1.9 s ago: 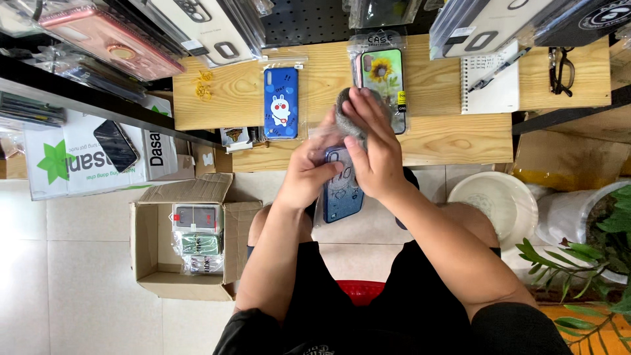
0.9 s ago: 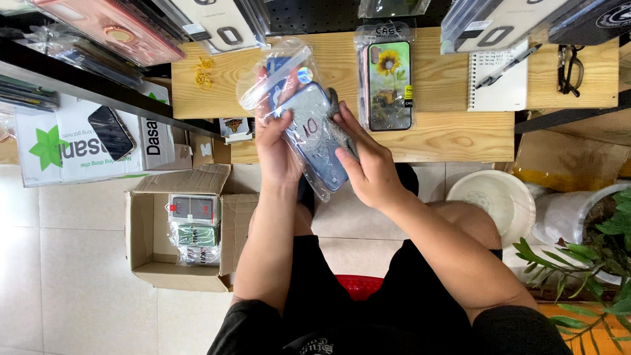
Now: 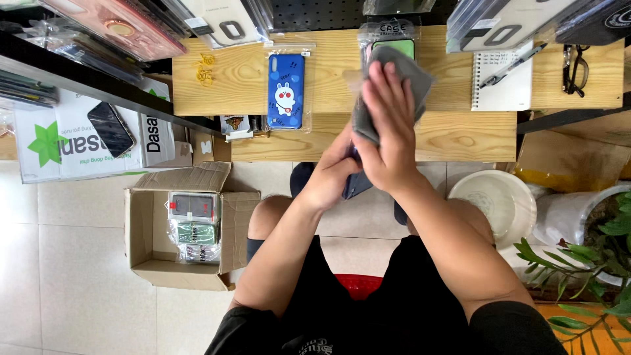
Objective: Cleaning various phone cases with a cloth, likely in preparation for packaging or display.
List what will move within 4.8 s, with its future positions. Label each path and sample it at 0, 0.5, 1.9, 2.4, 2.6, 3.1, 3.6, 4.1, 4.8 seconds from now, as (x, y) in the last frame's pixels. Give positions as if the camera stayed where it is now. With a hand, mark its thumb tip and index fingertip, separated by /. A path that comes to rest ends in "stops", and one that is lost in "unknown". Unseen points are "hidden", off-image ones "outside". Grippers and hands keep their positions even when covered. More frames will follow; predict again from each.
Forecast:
gray cleaning cloth: (390, 91) (342, 124) (368, 146) (386, 136) (397, 131) (332, 153) (377, 106) (412, 117) (382, 98)
bagged blue glitter phone case marked A10: (355, 177) (332, 122) (315, 115) (320, 113) (327, 114) (309, 118) (345, 153) (343, 135) (353, 178)
left hand: (362, 165)/(367, 107) (297, 130)/(318, 84) (330, 121)/(316, 105) (329, 122)/(319, 105) (340, 125)/(330, 108) (283, 123)/(316, 105) (313, 137)/(360, 127) (309, 151)/(328, 111) (349, 173)/(351, 109)
right hand: (351, 123)/(365, 81) (312, 173)/(300, 139) (379, 133)/(365, 115) (393, 111)/(383, 130) (384, 119)/(381, 115) (312, 216)/(295, 179) (340, 166)/(329, 124) (417, 146)/(411, 107) (344, 149)/(339, 104)

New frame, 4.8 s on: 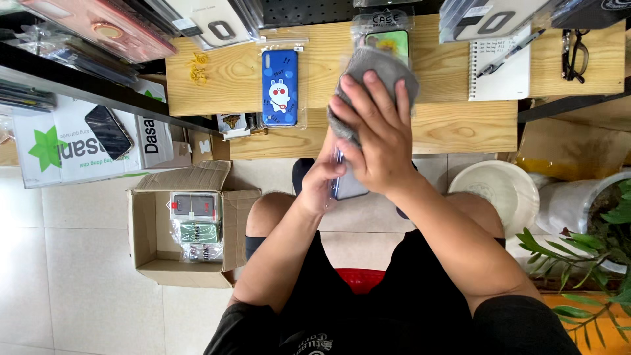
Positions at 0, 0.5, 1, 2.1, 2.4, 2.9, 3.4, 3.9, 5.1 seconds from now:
gray cleaning cloth: (373, 91) (413, 95) (361, 116) (357, 98) (352, 110) (364, 132) (407, 109) (353, 135) (374, 136)
bagged blue glitter phone case marked A10: (348, 173) (332, 130) (324, 128) (324, 145) (326, 151) (319, 149) (351, 175) (346, 208) (333, 152)
left hand: (344, 168)/(344, 103) (304, 160)/(307, 91) (314, 167)/(317, 99) (344, 144)/(348, 125) (349, 148)/(356, 122) (358, 185)/(364, 176) (355, 170)/(366, 131) (344, 186)/(349, 140) (312, 124)/(344, 96)
right hand: (336, 144)/(330, 98) (434, 116)/(409, 124) (339, 165)/(338, 126) (342, 146)/(337, 112) (336, 166)/(331, 127) (342, 203)/(317, 169) (436, 109)/(409, 82) (329, 192)/(304, 162) (401, 89)/(365, 87)

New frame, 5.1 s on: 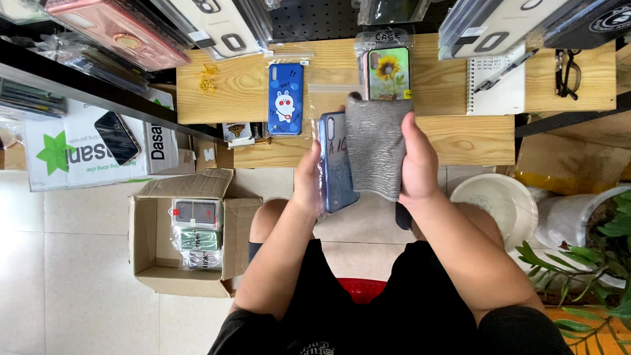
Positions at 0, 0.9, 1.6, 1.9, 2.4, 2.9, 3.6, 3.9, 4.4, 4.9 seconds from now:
gray cleaning cloth: (378, 146) (334, 144) (409, 159) (356, 125) (330, 162) (387, 161) (357, 166) (376, 163) (388, 161) (372, 164)
bagged blue glitter phone case marked A10: (337, 161) (319, 125) (353, 157) (350, 183) (314, 130) (314, 136) (296, 127) (319, 112) (349, 120) (331, 114)
left hand: (318, 133)/(348, 108) (286, 139)/(313, 92) (353, 153)/(346, 100) (328, 134)/(369, 133) (285, 123)/(296, 93) (293, 121)/(300, 95) (270, 116)/(278, 101) (295, 120)/(302, 108) (339, 140)/(343, 132) (318, 134)/(318, 128)
right hand: (404, 102)/(370, 100) (308, 202)/(294, 169) (429, 169)/(417, 147) (346, 174)/(335, 142) (328, 212)/(311, 189) (417, 164)/(397, 163) (364, 161)/(348, 172) (402, 142)/(377, 145) (407, 141)/(389, 141) (393, 160)/(383, 172)

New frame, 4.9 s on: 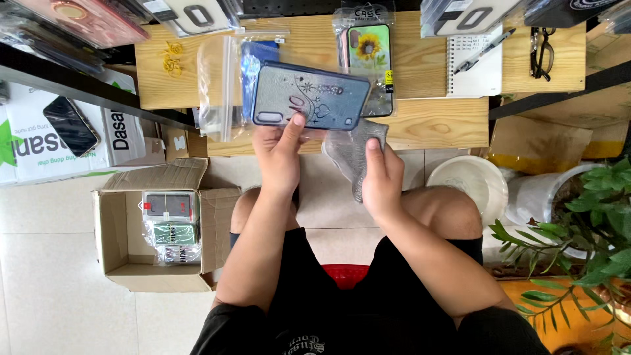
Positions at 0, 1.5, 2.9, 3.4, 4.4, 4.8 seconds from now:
gray cleaning cloth: (355, 150) (351, 121) (415, 109) (413, 110) (456, 100) (470, 100)
bagged blue glitter phone case marked A10: (311, 98) (331, 176) (299, 158) (297, 156) (346, 111) (373, 66)
left hand: (298, 120)/(298, 112) (353, 168)/(357, 133) (292, 121)/(320, 123) (287, 123)/(313, 134) (328, 102)/(318, 119) (357, 58)/(352, 60)
right hand: (376, 145)/(365, 157) (340, 182)/(330, 135) (461, 73)/(435, 90) (458, 77)/(432, 91) (514, 87)/(486, 75) (521, 83)/(498, 79)

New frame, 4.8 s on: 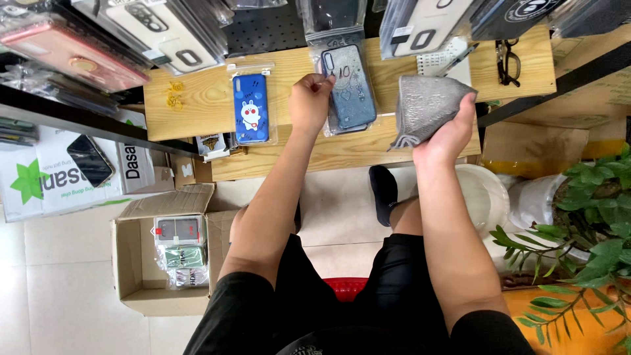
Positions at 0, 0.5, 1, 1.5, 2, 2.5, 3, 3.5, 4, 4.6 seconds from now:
gray cleaning cloth: (430, 108) (377, 135) (328, 162) (338, 154) (354, 142) (330, 119) (303, 150) (287, 181) (329, 109) (337, 109)
bagged blue glitter phone case marked A10: (348, 87) (329, 84) stops
bagged blue bunny phone case: (250, 108) (250, 108) (250, 108) (256, 109) (286, 131) (328, 186) (305, 122) (269, 125) (318, 178) (320, 165)
left hand: (333, 81)/(329, 83) (368, 134)/(349, 97) (303, 134)/(301, 150) (265, 130)/(238, 118) (296, 157)/(288, 130) (335, 199)/(323, 139) (297, 189)/(297, 141) (270, 152)/(254, 115) (330, 182)/(323, 141) (319, 182)/(312, 140)
right hand: (469, 89)/(452, 88) (406, 100)/(384, 100) (327, 151)/(329, 147) (336, 136)/(341, 146) (353, 121)/(356, 127) (309, 162)/(308, 135) (291, 191)/(280, 159) (283, 211)/(273, 194) (308, 160)/(304, 128) (328, 150)/(332, 112)

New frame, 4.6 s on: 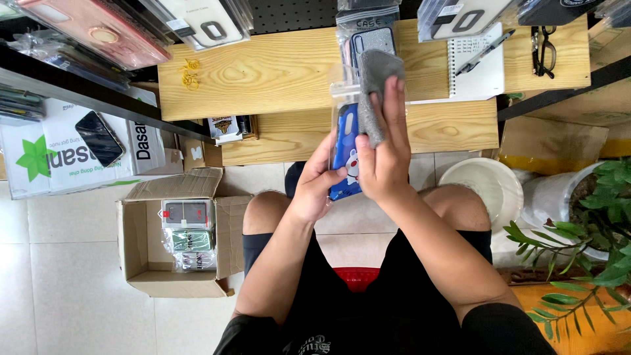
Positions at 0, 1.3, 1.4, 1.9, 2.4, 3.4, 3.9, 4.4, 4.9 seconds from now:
gray cleaning cloth: (377, 91) (376, 94) (364, 104) (339, 169) (358, 108) (315, 171) (375, 124) (332, 136) (321, 160)
bagged blue bunny phone case: (346, 151) (338, 141) (331, 138) (291, 117) (335, 187) (282, 116) (328, 128) (322, 105) (291, 116)
left hand: (345, 169)/(338, 125) (323, 159)/(305, 114) (313, 155)/(295, 113) (282, 136)/(256, 94) (338, 164)/(343, 129) (283, 136)/(253, 101) (327, 150)/(312, 102) (302, 153)/(300, 106) (282, 131)/(263, 97)
right hand: (363, 135)/(371, 95) (367, 133)/(376, 94) (360, 140)/(366, 104) (356, 157)/(348, 169) (311, 153)/(318, 103) (310, 210)/(291, 185) (380, 145)/(372, 101) (312, 178)/(302, 145) (320, 212)/(295, 186)

